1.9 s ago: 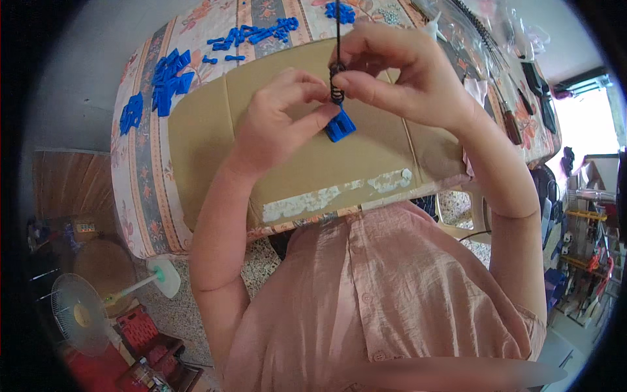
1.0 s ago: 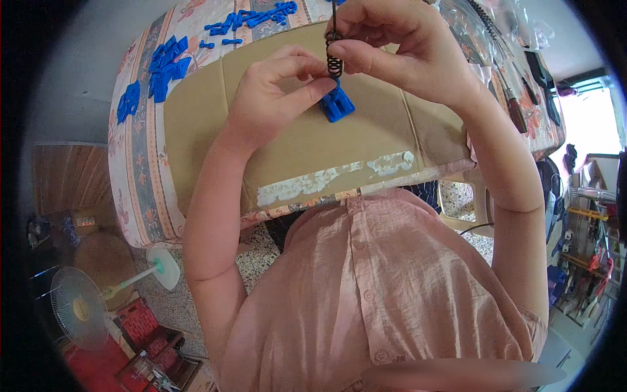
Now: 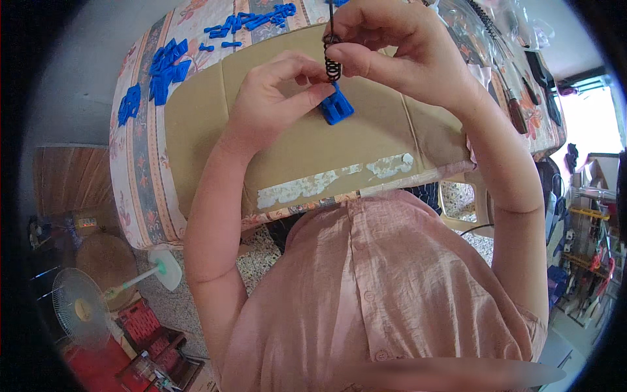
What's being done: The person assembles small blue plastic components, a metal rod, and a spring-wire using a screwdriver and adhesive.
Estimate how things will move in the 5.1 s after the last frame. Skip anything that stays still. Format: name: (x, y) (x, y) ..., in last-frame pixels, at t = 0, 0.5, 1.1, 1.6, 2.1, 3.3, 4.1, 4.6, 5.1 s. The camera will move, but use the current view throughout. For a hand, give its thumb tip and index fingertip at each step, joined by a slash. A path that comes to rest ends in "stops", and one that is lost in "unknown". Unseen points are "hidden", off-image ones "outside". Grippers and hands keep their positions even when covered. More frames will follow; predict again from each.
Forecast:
right hand: (331, 56)/(330, 41) (331, 60)/(326, 45) (341, 69)/(335, 50) (342, 72)/(336, 53) (331, 52)/(328, 36) (347, 70)/(335, 49) (337, 66)/(329, 46) (350, 70)/(341, 50) (334, 61)/(330, 46)

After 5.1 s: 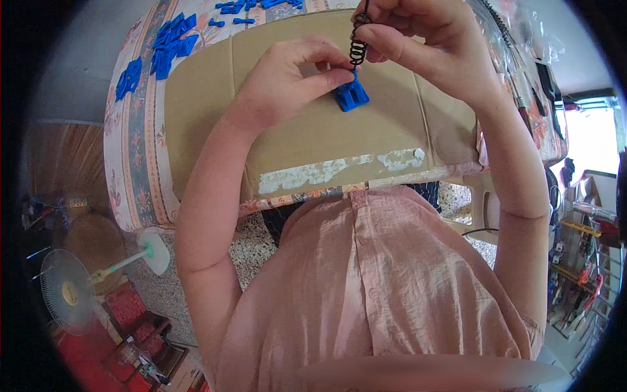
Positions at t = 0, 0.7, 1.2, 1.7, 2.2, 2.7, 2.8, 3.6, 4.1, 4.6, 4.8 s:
right hand: (371, 41)/(367, 25) (368, 35)/(369, 23) (375, 71)/(370, 53) (358, 72)/(361, 64) (359, 72)/(368, 69) (360, 74)/(368, 68) (360, 72)/(366, 68) (362, 77)/(371, 72) (366, 74)/(368, 69) (363, 76)/(362, 66) (364, 75)/(364, 66)

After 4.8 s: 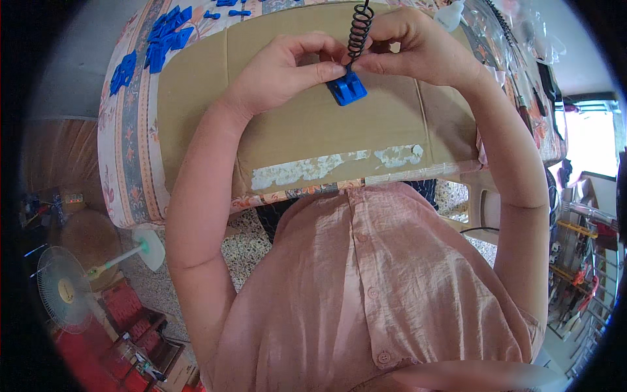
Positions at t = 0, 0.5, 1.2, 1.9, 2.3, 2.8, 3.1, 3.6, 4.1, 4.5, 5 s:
black coiled spring rod with blue tips: (361, 28) (358, 29) (358, 30) outside outside outside outside (335, 4) (346, 18) (346, 14) (349, 10)
blue square plastic base: (347, 88) (349, 91) (350, 92) (338, 78) (330, 72) (329, 82) (330, 83) (332, 82) (335, 83) (339, 84) (341, 83)
left hand: (342, 73)/(349, 64) (346, 85)/(349, 68) (344, 87)/(349, 69) (328, 68)/(329, 62) (323, 56)/(328, 55) (325, 65)/(334, 66) (328, 68)/(336, 69) (329, 70)/(330, 65) (330, 75)/(324, 67) (335, 77)/(328, 69) (337, 74)/(330, 66)
right hand: (361, 69)/(360, 60) (361, 71)/(358, 61) (358, 75)/(350, 66) (370, 56)/(361, 51) (347, 45)/(338, 42) (337, 45)/(327, 45) (339, 51)/(332, 49) (341, 42)/(335, 38) (350, 50)/(348, 47) (350, 55)/(350, 50) (349, 56)/(349, 51)

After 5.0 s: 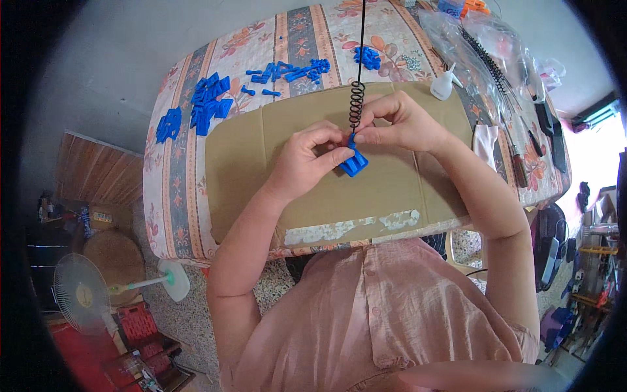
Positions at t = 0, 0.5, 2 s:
black coiled spring rod with blue tips: (357, 100) (356, 97) (346, 88)

